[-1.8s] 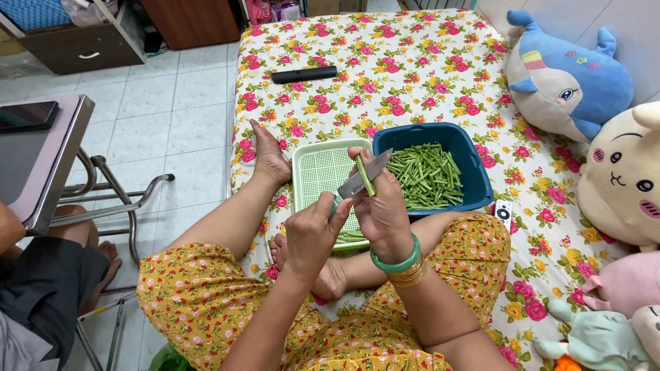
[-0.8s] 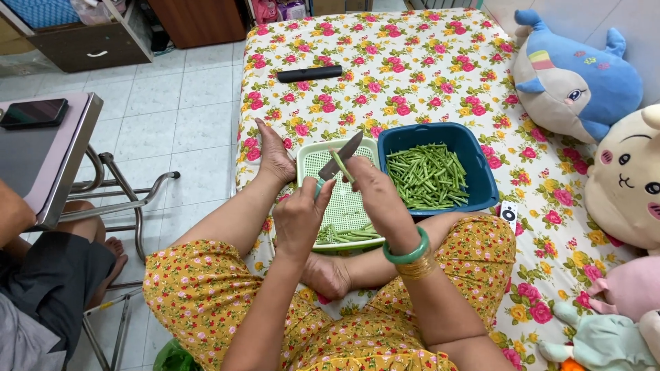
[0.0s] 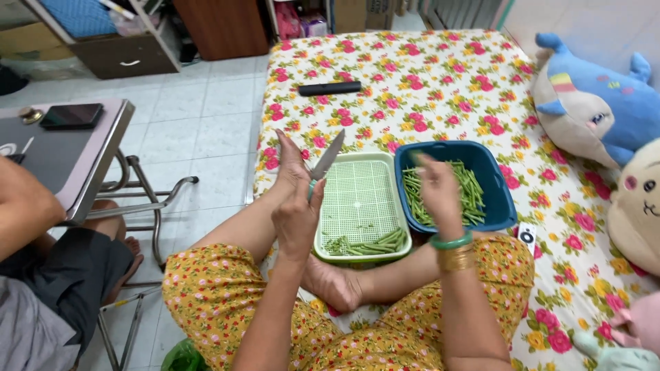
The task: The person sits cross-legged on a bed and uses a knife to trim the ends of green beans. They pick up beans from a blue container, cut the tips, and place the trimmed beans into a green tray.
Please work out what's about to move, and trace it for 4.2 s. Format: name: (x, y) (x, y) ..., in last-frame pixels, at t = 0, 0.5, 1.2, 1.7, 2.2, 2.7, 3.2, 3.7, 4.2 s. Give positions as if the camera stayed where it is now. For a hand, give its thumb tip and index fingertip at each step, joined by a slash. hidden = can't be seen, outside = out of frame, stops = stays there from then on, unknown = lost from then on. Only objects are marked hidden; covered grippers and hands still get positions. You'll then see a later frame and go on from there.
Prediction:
knife with teal handle: (324, 165) (329, 170) (323, 168) (323, 172) (325, 174) (324, 174) (331, 174) (370, 198) (374, 202)
green bean: hidden hidden hidden hidden hidden hidden (370, 169) (391, 148) (404, 153)
left hand: (326, 183)/(311, 190) (331, 189)/(315, 203) (324, 187)/(311, 196) (325, 188)/(310, 199) (326, 190)/(311, 204) (325, 191)/(310, 206) (330, 191)/(316, 204) (361, 214)/(346, 219) (367, 220)/(354, 221)
right hand: (417, 175)/(416, 160) (446, 194)/(461, 184) (380, 234)/(367, 224) (388, 246)/(377, 241) (380, 249)/(379, 246) (379, 234)/(374, 230) (380, 153)/(367, 152) (397, 128)/(384, 114) (414, 134)/(402, 115)

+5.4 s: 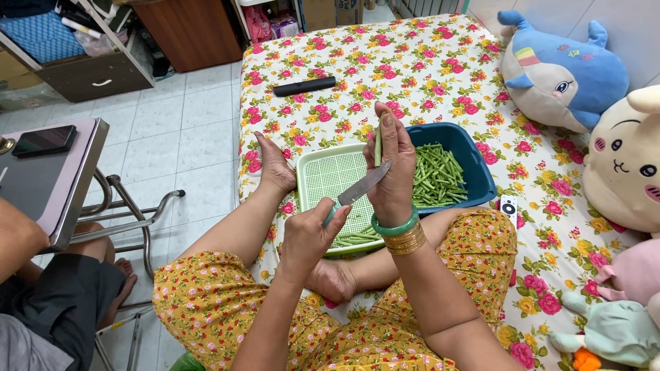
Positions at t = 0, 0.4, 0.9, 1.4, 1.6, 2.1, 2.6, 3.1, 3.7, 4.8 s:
knife with teal handle: (356, 191) (357, 191) (357, 190) (351, 185) (351, 186) (347, 182) (347, 181) (343, 181) (341, 179) (274, 160)
green bean: (378, 143) (380, 142) (376, 145) (363, 152) (362, 155) (356, 162) (356, 166) (350, 174) (345, 183) (413, 147)
left hand: (346, 210)/(332, 216) (348, 211)/(334, 216) (350, 209)/(334, 214) (343, 206)/(329, 211) (344, 205)/(330, 211) (340, 204)/(325, 210) (339, 203)/(324, 210) (337, 202)/(321, 210) (335, 200)/(318, 209) (279, 173)/(275, 177)
right hand: (388, 119)/(379, 102) (391, 120)/(382, 104) (385, 121)/(375, 108) (368, 130)/(358, 120) (367, 133)/(356, 121) (358, 138)/(344, 126) (356, 143)/(340, 136) (354, 149)/(338, 143) (350, 155)/(335, 155) (424, 158)/(418, 144)

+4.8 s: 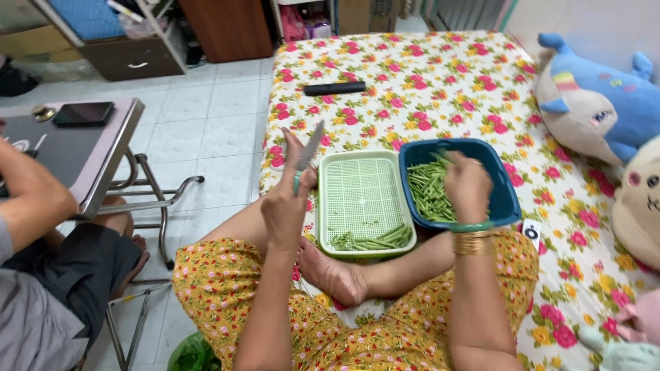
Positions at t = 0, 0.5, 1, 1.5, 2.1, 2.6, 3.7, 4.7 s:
knife with teal handle: (306, 155) (316, 157) (331, 164) (332, 167) (331, 165) (331, 163) (387, 196) (395, 199)
green bean: hidden hidden hidden hidden (380, 222) (388, 167) (418, 142) (427, 145)
left hand: (310, 169)/(304, 172) (322, 176)/(308, 191) (332, 182)/(316, 198) (332, 182)/(317, 198) (330, 182)/(316, 197) (326, 179)/(318, 196) (378, 217)/(361, 217) (389, 221)/(366, 227)
right hand: (452, 171)/(447, 155) (448, 184)/(447, 174) (395, 228)/(392, 229) (384, 228)/(388, 228) (380, 225)/(378, 220) (388, 165)/(391, 145) (429, 121)/(418, 105) (439, 125)/(434, 103)

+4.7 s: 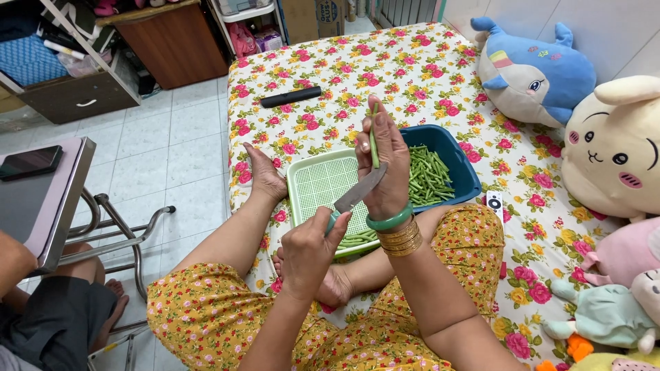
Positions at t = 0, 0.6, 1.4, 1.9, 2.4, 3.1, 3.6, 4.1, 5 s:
knife with teal handle: (354, 196) (355, 196) (352, 198) (353, 198) (348, 194) (338, 190) (342, 191) (342, 193) (278, 169)
green bean: (373, 139) (368, 145) (362, 153) (360, 160) (353, 169) (343, 172) (347, 182) (345, 201) (318, 183)
left hand: (351, 217)/(331, 227) (350, 220)/(333, 227) (345, 221)/(330, 227) (346, 221)/(333, 226) (341, 217)/(329, 226) (331, 215)/(318, 223) (336, 214)/(322, 222) (335, 216)/(320, 223) (287, 187)/(282, 196)
right hand: (379, 119)/(372, 99) (373, 124)/(367, 102) (362, 132)/(345, 124) (362, 139)/(346, 132) (355, 144)/(338, 137) (353, 138)/(322, 137) (349, 139)/(333, 147) (332, 155)/(325, 172) (337, 198)/(319, 179)

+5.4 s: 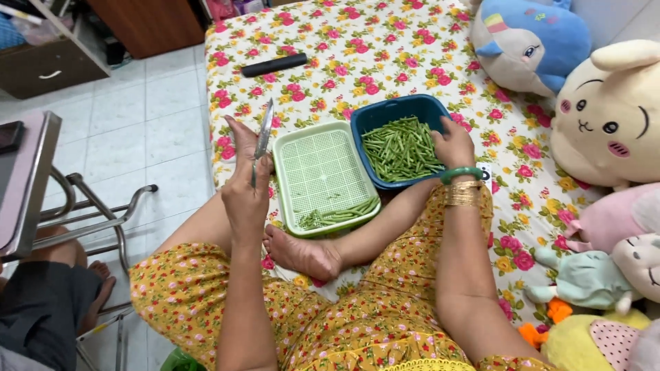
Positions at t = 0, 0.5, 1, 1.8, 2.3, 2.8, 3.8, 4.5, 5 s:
knife with teal handle: (262, 142) (268, 151) (277, 138) (274, 142) (286, 143) (317, 154) (252, 141) (278, 143) (304, 148)
green bean: hidden hidden hidden hidden (302, 119) (323, 101) (281, 137) (302, 171) (326, 81)
left hand: (268, 153)/(268, 180) (271, 164)/(268, 172) (276, 154)/(271, 174) (274, 155)/(271, 173) (284, 159)/(279, 179) (313, 171)/(303, 184) (269, 151)/(269, 153) (287, 170)/(283, 160) (300, 165)/(297, 177)
right hand: (430, 134)/(438, 117) (356, 172)/(358, 170) (338, 219)/(335, 206) (336, 205)/(337, 204) (294, 105)/(286, 92) (322, 72)/(310, 71) (333, 172)/(323, 162) (305, 173)/(292, 158) (324, 69)/(315, 55)

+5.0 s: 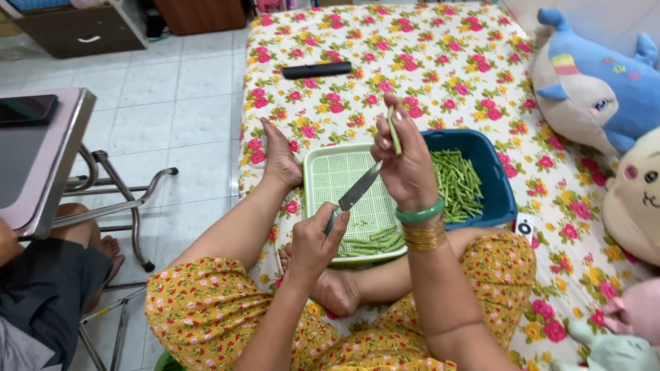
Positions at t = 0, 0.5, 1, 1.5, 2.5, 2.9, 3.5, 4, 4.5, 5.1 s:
knife with teal handle: (353, 194) (372, 200) (372, 202) (371, 199) (366, 196) (361, 194) (358, 191) (360, 190) (356, 188) (353, 188)
green bean: (394, 130) (400, 144) (398, 149) (388, 154) (375, 166) (368, 172) (364, 175) (366, 180) (361, 185) (359, 196)
left hand: (346, 214)/(339, 223) (365, 222)/(352, 225) (365, 223)/(351, 227) (364, 221)/(349, 225) (359, 219)/(346, 224) (353, 217)/(342, 222) (350, 215)/(337, 222) (352, 214)/(339, 221) (348, 213)/(336, 218) (346, 211)/(332, 216)
right hand: (394, 117)/(386, 98) (409, 128)/(401, 105) (405, 132)/(397, 109) (394, 138)/(387, 112) (379, 148)/(369, 124) (372, 153)/(362, 128) (374, 152)/(359, 134) (368, 153)/(359, 137) (361, 158)/(347, 143) (361, 164)/(340, 157)

